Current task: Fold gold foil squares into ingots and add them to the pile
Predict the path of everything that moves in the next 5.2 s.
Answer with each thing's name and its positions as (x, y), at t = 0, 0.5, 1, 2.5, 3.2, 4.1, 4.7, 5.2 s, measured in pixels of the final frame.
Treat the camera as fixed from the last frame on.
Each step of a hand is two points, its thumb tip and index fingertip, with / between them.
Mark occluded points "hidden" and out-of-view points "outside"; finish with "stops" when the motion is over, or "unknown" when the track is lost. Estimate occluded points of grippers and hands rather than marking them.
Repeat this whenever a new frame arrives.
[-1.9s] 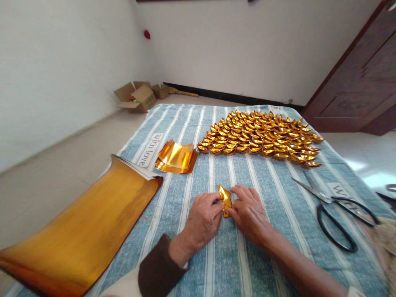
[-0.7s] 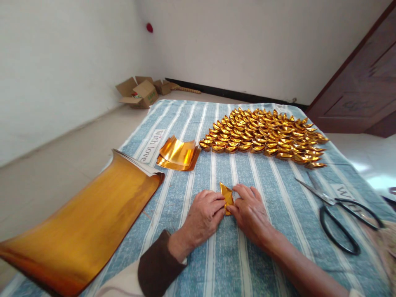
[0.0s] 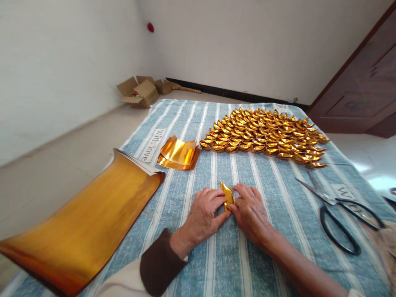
left hand: (230, 213)/(232, 202) (230, 211)/(231, 201) (230, 211)/(231, 202) (227, 214)/(231, 205) (220, 214)/(230, 205) (228, 213)/(231, 206) stops

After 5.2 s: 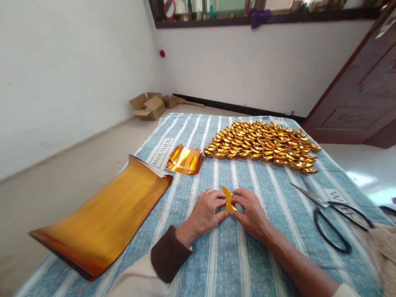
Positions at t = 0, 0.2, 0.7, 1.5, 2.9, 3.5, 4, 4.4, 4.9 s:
folded gold foil piece: (228, 200) (228, 200) (228, 197) (228, 195) stops
left hand: (230, 213)/(232, 205) (226, 204)/(229, 199) (226, 193)/(226, 183) (228, 194)/(229, 200) (230, 194)/(230, 199) (233, 195)/(232, 199) (233, 196)/(232, 200) (232, 197)/(232, 201) (228, 193)/(228, 198)
right hand: (231, 207)/(230, 205) (230, 208)/(230, 207) (232, 210)/(231, 209) (234, 210)/(230, 216) (233, 199)/(235, 205) (235, 196)/(235, 202) (233, 201)/(235, 209) (232, 202)/(231, 207) (232, 202)/(233, 197)

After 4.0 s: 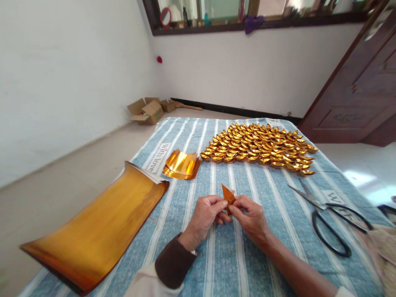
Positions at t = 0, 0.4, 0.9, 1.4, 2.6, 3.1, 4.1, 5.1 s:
left hand: (230, 201)/(230, 206) (230, 202)/(230, 207) (225, 199)/(225, 203) (225, 200)/(226, 203) (228, 197)/(228, 201) stops
right hand: (230, 206)/(232, 214) (229, 207)/(228, 212) (229, 207)/(231, 202) (229, 208)/(230, 200) (227, 209)/(231, 195) (225, 208)/(231, 197) (226, 204)/(229, 213) (233, 201)/(235, 204)

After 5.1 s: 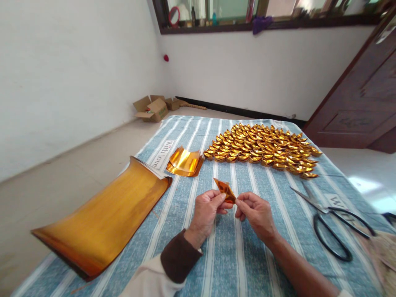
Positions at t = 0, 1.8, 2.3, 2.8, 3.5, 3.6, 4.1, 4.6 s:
folded gold foil piece: (225, 192) (224, 190) (224, 192) (224, 193) (227, 193) (229, 194) (233, 202) (231, 206)
right hand: (235, 200)/(237, 203) (235, 205)/(236, 206) (235, 207)/(233, 199) (234, 208)/(232, 204) (241, 199)/(240, 194) (240, 200)/(239, 193) (239, 207)/(232, 202) (236, 209)/(234, 216)

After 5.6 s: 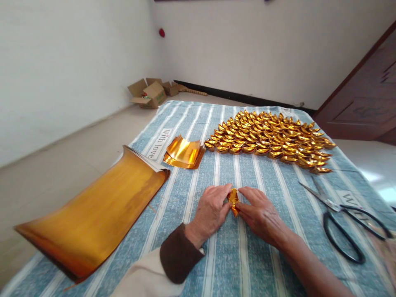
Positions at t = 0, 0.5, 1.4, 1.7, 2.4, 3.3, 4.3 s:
left hand: (233, 201)/(235, 188) (232, 200)/(234, 197) (231, 200)/(233, 197) (229, 202)/(232, 197) (229, 203)/(233, 194) (231, 205)/(234, 197) (234, 205)/(233, 199)
right hand: (238, 207)/(235, 209) (237, 207)/(232, 205) (235, 201)/(237, 207) (234, 198)/(235, 204) (233, 198)/(235, 204) (239, 211)/(230, 210) (237, 211)/(235, 209)

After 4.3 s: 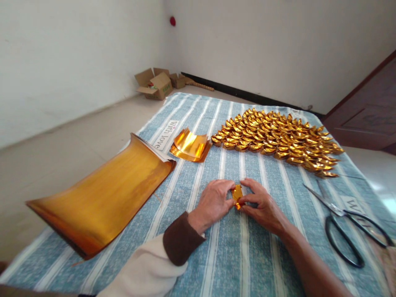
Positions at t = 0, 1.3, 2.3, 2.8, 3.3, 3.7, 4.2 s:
folded gold foil piece: (238, 196) (235, 192) (222, 179) (224, 179) (226, 179) stops
left hand: (237, 200)/(237, 194) (231, 186)/(234, 184) (224, 179)/(223, 178) (223, 178)/(224, 178) (227, 178)/(226, 180) (228, 179)/(228, 180) (228, 179)/(230, 179)
right hand: (239, 206)/(237, 205) (236, 199)/(236, 201) (223, 184)/(226, 189) (225, 183)/(228, 187) (226, 183)/(229, 189) (227, 182)/(231, 191) (230, 181)/(233, 189)

